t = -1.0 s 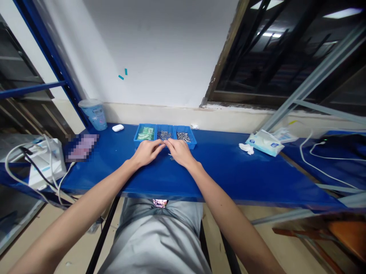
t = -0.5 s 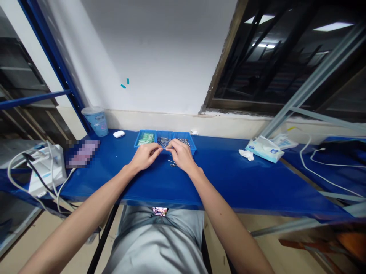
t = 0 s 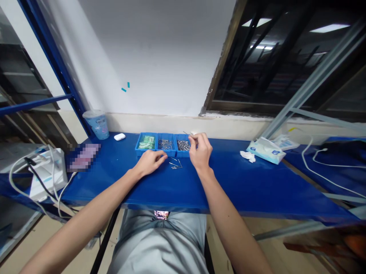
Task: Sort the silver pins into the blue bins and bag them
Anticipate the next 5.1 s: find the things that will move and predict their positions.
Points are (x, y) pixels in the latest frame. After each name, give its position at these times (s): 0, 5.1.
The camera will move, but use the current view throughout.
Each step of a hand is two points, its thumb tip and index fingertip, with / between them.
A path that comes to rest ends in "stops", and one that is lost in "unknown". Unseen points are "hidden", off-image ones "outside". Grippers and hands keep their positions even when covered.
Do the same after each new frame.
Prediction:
right hand: (191, 137)/(188, 139) (203, 131)/(190, 142)

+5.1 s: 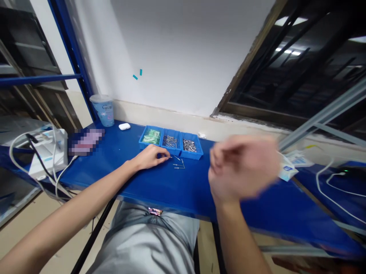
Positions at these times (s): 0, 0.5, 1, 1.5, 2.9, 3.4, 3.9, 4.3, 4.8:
silver pin: (171, 158) (169, 146) (168, 147) (173, 142) hidden hidden hidden hidden hidden
left hand: (169, 158)/(171, 158) (167, 150)/(168, 150) (168, 150)/(166, 156) (167, 146)/(164, 152) (166, 146)/(165, 148) (168, 150)/(167, 150) (168, 149)/(168, 149) (168, 148)/(167, 151) (166, 146)/(165, 149)
right hand: (222, 134)/(203, 143) (170, 149)/(167, 149) (171, 148)/(168, 152) (182, 140)/(179, 143) (176, 147)/(173, 148) (172, 148)/(170, 149) (170, 150)/(168, 150) (172, 147)/(170, 150) (174, 146)/(172, 147)

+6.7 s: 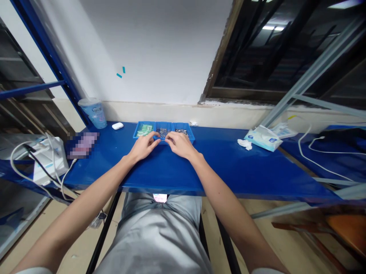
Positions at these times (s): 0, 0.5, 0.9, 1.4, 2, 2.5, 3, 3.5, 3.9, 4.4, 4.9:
silver pin: (162, 140) (162, 140) (162, 139) (162, 140) (182, 120) hidden hidden hidden hidden hidden hidden
silver pin: hidden hidden hidden hidden (173, 147) (174, 147) (168, 145) (162, 140) (162, 139) (182, 121) hidden
left hand: (160, 140)/(160, 140) (160, 142)/(161, 142) (161, 140)/(161, 141) (161, 141)/(161, 144) (161, 141)/(161, 144) (168, 148)/(172, 146) (165, 147)/(164, 147) (162, 141)/(160, 145) (161, 141)/(159, 147) (166, 144)/(167, 146) (174, 151)/(174, 153)
right hand: (167, 140)/(165, 141) (163, 142)/(161, 141) (164, 140)/(163, 141) (164, 140)/(162, 142) (186, 124)/(182, 127) (182, 125)/(180, 127) (167, 138)/(167, 141) (165, 140)/(163, 143) (163, 140)/(163, 145) (186, 124)/(181, 125) (179, 129)/(176, 133)

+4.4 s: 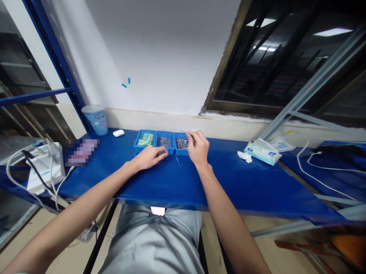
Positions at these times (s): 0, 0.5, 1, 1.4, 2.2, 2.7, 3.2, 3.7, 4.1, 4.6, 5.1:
blue plastic bin: (145, 140) (145, 140) (145, 140) (145, 140) (145, 140) (145, 140) (145, 140) (145, 140) (146, 140) (138, 147) (134, 155)
pile of small green bags: (146, 139) (146, 139) (146, 139) (146, 139) (146, 139) (146, 139) (146, 139) (146, 139) (146, 139) (138, 148) (145, 165)
silver pin: (178, 161) (178, 162) (168, 148) (167, 150) (167, 147) (166, 147) (169, 146) hidden hidden hidden hidden
left hand: (167, 154)/(168, 156) (174, 161)/(174, 163) (168, 152)/(166, 154) (167, 153)/(166, 153) (166, 151)/(165, 151) (166, 150)/(164, 154) (165, 147)/(165, 151) (139, 132)/(139, 129) (140, 139)/(136, 143) (133, 143)/(128, 147) (144, 152)/(138, 154)
right hand: (187, 135)/(182, 136) (180, 139)/(178, 143) (170, 148)/(168, 151) (170, 149)/(168, 152) (169, 146)/(167, 148) (169, 147)/(167, 149) (173, 145)/(170, 147) (190, 133)/(190, 136) (182, 138)/(182, 144) (175, 142)/(174, 147) (148, 171)/(143, 164)

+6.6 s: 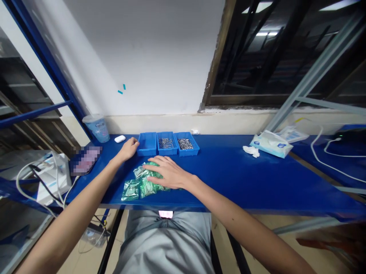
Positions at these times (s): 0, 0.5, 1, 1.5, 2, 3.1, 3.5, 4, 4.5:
pile of small green bags: (143, 181) (152, 180) (152, 180) (158, 179) (172, 174) (155, 176) stops
small green bag of pins: hidden (181, 183) (181, 183) (181, 180) (195, 173) (166, 142) (166, 147) stops
left hand: (139, 142)/(138, 144) (140, 142)/(139, 144) (136, 140)/(134, 139) (150, 197)/(156, 165) (172, 187)/(174, 157) (161, 143)/(163, 138) (162, 148)/(163, 146) (164, 149)/(164, 149) (165, 150)/(164, 149)
right hand: (147, 178)/(143, 167) (180, 149)/(174, 145) (177, 150)/(171, 145) (173, 189)/(173, 168) (190, 180)/(189, 170) (164, 139)/(168, 144) (166, 149)/(163, 149) (164, 149)/(167, 154) (165, 149)/(165, 151)

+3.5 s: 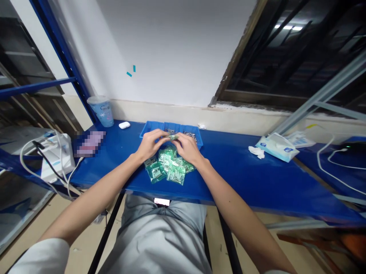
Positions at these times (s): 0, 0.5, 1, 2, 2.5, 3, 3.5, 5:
small green bag of pins: (172, 138) (171, 138) (171, 137) (153, 119) (152, 132) (152, 132) hidden hidden
small green bag of pins: (176, 174) (176, 174) (176, 174) (176, 174) (176, 174) (176, 174) (176, 175) (168, 137)
left hand: (169, 139)/(170, 137) (171, 140)/(170, 140) (172, 141)/(170, 140) (154, 122)/(150, 117) (148, 129)/(148, 125) (158, 130)/(159, 129) (168, 140)/(171, 140) (168, 139)/(165, 140)
right hand: (173, 140)/(169, 140) (170, 140)/(173, 146) (172, 140)/(171, 142) (182, 133)/(181, 128) (168, 151)/(167, 149) (165, 153)/(169, 151) (172, 174)/(177, 171) (171, 139)/(171, 140)

